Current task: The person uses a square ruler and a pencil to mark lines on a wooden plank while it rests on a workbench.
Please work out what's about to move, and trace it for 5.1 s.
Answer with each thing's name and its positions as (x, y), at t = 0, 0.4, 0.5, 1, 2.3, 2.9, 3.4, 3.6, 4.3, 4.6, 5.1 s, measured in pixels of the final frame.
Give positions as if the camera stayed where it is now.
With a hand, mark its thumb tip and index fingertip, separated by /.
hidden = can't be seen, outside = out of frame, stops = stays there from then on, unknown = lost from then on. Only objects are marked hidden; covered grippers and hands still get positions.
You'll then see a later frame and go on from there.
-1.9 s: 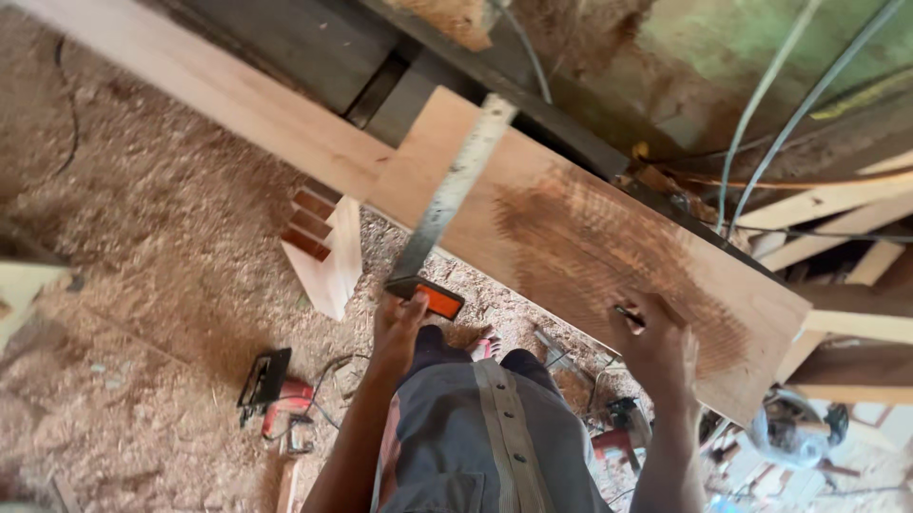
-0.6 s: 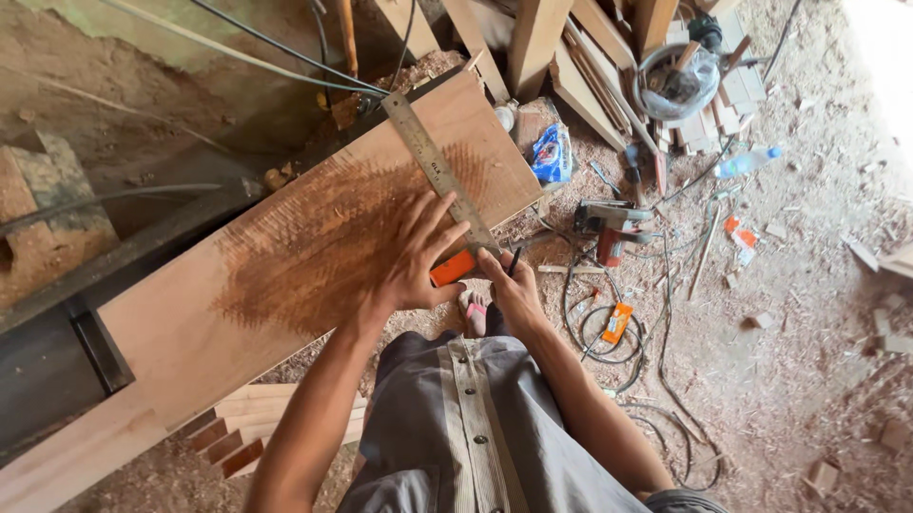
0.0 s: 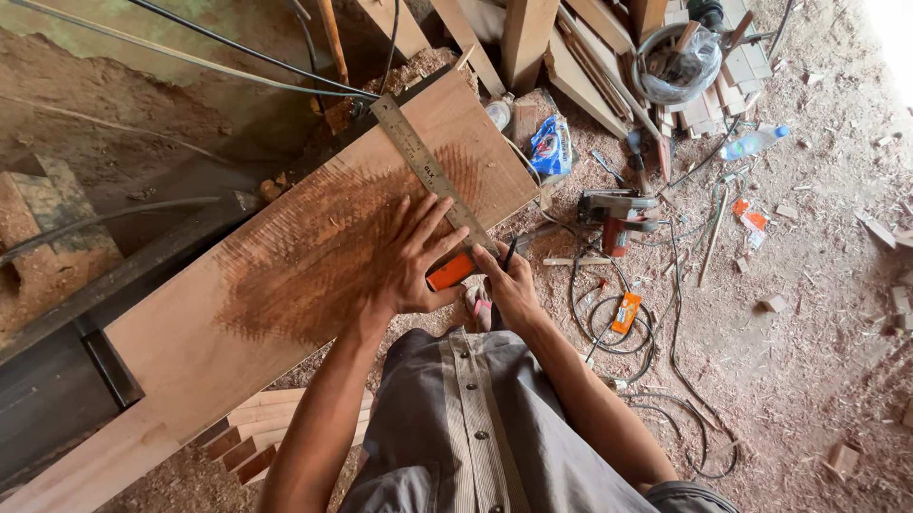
metal try square with orange handle: (442, 190) (437, 193) (435, 188) (437, 185) (448, 191) (441, 184) (436, 189) (438, 191) (433, 189) (416, 199) (421, 194)
black pencil: (509, 255) (505, 258) (504, 253) (509, 158) (449, 114) (509, 227) (435, 81) (448, 115) (499, 246) (477, 258) (482, 255)
left hand: (461, 287)/(463, 230) (460, 286)/(456, 221) (459, 286)/(452, 217) (453, 294)/(455, 216) (452, 301)/(465, 209) (452, 301)/(463, 203) (453, 300)/(459, 207) (453, 302)/(456, 208) (447, 294)/(449, 210) (428, 290)/(435, 221) (440, 291)/(438, 217)
right hand: (478, 250)/(471, 254) (476, 252)/(468, 256) (479, 251)/(472, 252) (500, 147)/(491, 156) (429, 110)/(429, 110) (492, 220)/(492, 222) (413, 104)/(427, 118) (392, 93)/(408, 108) (477, 258)/(476, 261) (445, 261)/(447, 276) (453, 254)/(450, 260)

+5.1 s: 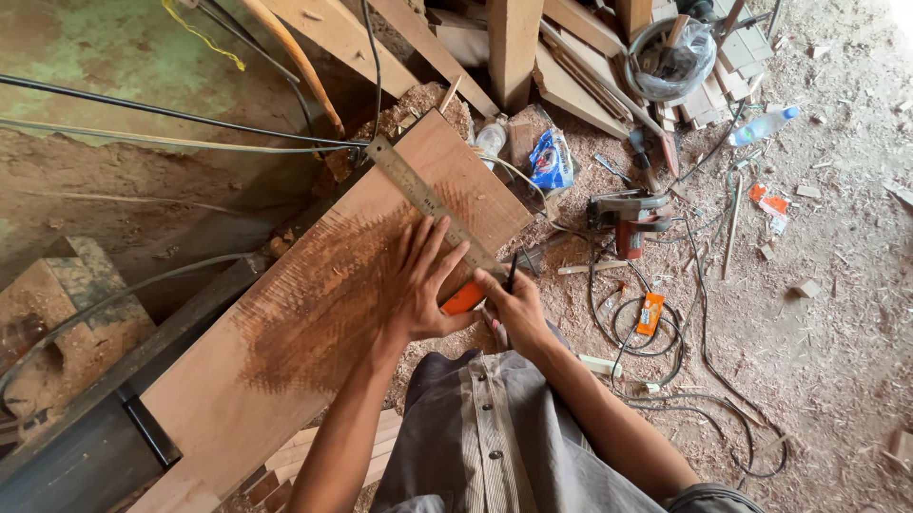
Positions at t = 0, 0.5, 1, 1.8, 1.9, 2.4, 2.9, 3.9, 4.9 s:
metal try square with orange handle: (442, 221) (447, 211) (448, 215) (453, 216) (454, 217) (451, 215) (452, 212) (452, 210) (454, 199)
black pencil: (511, 272) (518, 265) (520, 267) (524, 269) (526, 271) (526, 270) (529, 264) (497, 160) (459, 144)
left hand: (475, 313)/(463, 241) (487, 310)/(470, 235) (488, 313)/(470, 235) (482, 317)/(447, 212) (481, 317)/(446, 210) (479, 314)/(444, 207) (486, 316)/(445, 204) (485, 316)/(450, 203) (488, 307)/(451, 194)
right hand: (482, 275)/(480, 281) (492, 263)/(489, 280) (492, 267)/(491, 279) (496, 268)/(497, 283) (497, 269)/(497, 284) (495, 269)/(495, 280) (498, 265)/(499, 279) (483, 157)/(481, 156) (445, 154)/(456, 160)

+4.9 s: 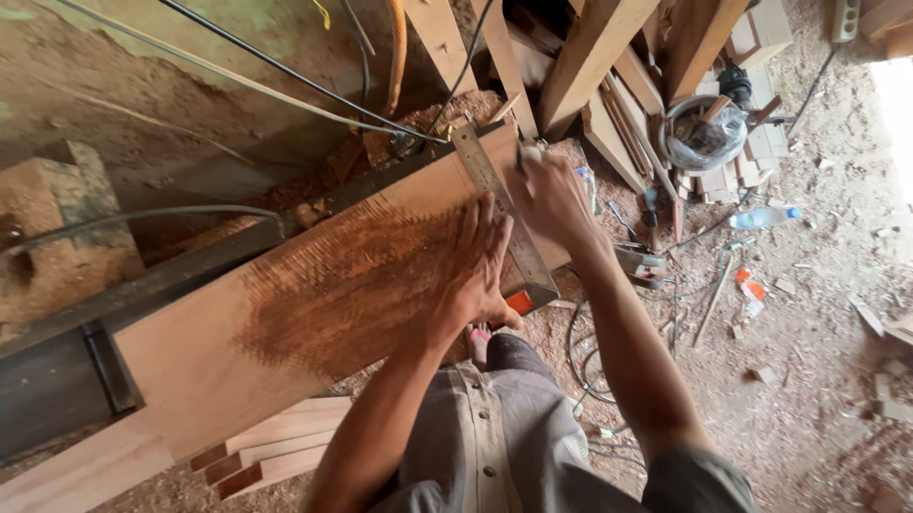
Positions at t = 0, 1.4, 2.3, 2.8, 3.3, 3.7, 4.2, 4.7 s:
metal try square with orange handle: (505, 217) (503, 249) outside (143, 507) outside (223, 506) (246, 381) (214, 414)
black pencil: (524, 164) (548, 325) (406, 271) (328, 242) (321, 239) (298, 243) (263, 313) (264, 361)
wide wooden plank with dark patch: (342, 285) (342, 285) (342, 285) (352, 280) (361, 280) (349, 284) (326, 289) (326, 289)
left hand: (515, 330)/(503, 211) (510, 340)/(502, 285) (261, 472)/(250, 470) (191, 440)/(189, 444) (220, 467)/(205, 464) (224, 493)/(201, 501) (288, 421)/(302, 412) (256, 436)/(270, 424)
right hand: (508, 171)/(515, 178) (521, 322)/(518, 321) (319, 387)/(313, 373) (312, 257)/(317, 220) (306, 257)/(315, 224) (292, 263)/(289, 233) (259, 331)/(259, 307) (264, 378)/(260, 351)

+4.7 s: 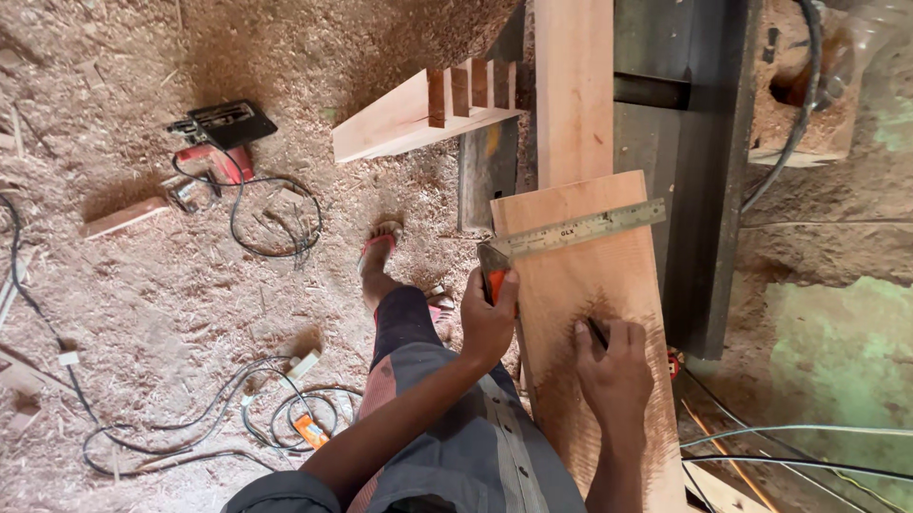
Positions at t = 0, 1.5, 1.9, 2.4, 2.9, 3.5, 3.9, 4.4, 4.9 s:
black pencil: (598, 333) (554, 228) (689, 180) (614, 213) (639, 207) (686, 261) (658, 271) stops
right hand: (581, 326)/(603, 325) (539, 226)/(535, 234) (673, 170)/(670, 181) (586, 211)/(579, 222) (616, 202)/(610, 229) (678, 237)/(692, 234) (649, 251)/(671, 244) stops

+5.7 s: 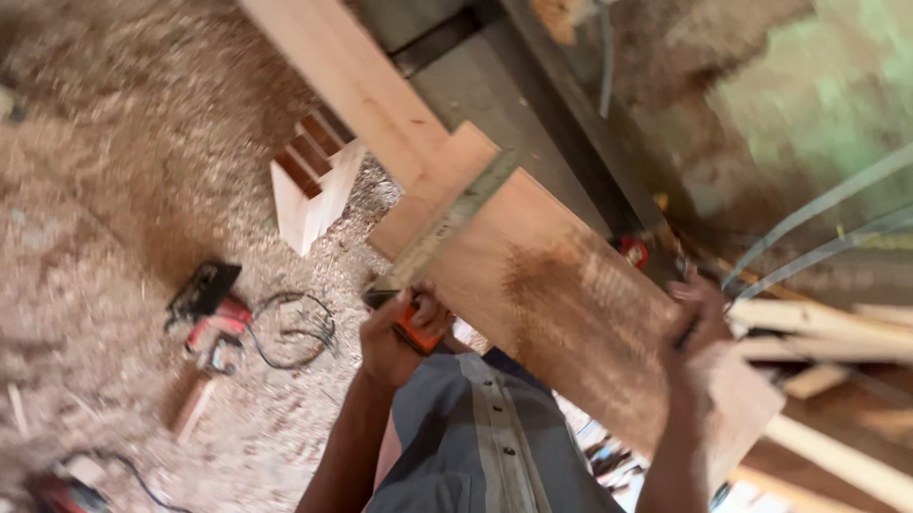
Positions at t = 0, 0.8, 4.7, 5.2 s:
metal try square with orange handle: (428, 245) (390, 214) (185, 66) outside
wide wooden plank with dark patch: (571, 306) (590, 304) (472, 305) (509, 301)
left hand: (403, 297)/(421, 296) (435, 232)/(409, 238) (241, 121)/(239, 124) (206, 54)/(212, 52)
right hand: (698, 302)/(689, 293) (752, 417)/(729, 435) unknown

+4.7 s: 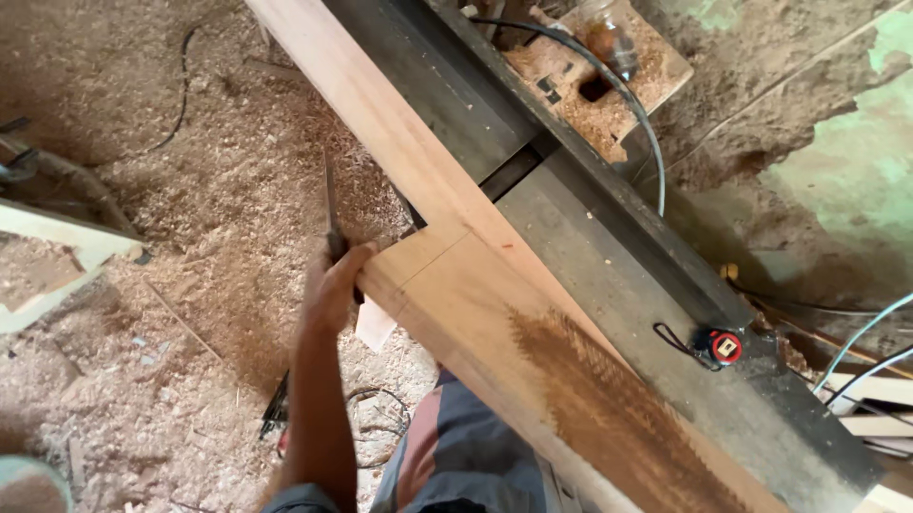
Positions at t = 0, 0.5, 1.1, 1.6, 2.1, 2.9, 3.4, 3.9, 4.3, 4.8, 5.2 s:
metal try square with orange handle: (332, 221) (281, 194) (357, 156) (392, 170) (402, 183) (709, 416) (721, 449) (740, 449) (740, 450) (745, 451) (732, 456)
black pencil: hidden hidden hidden outside outside outside outside outside outside (761, 505) outside
wide wooden plank with dark patch: (571, 385) (615, 377) (647, 368) (582, 380) (577, 371) (551, 358) stops
left hand: (368, 251)/(366, 254) (347, 212)/(350, 209) (417, 171)/(402, 184) (442, 191)/(414, 205) (443, 207)/(415, 211) (706, 368)/(672, 358) (724, 419)/(721, 385) (735, 430)/(747, 391) (732, 431)/(749, 392) (735, 445)/(753, 387) (725, 450)/(743, 387)

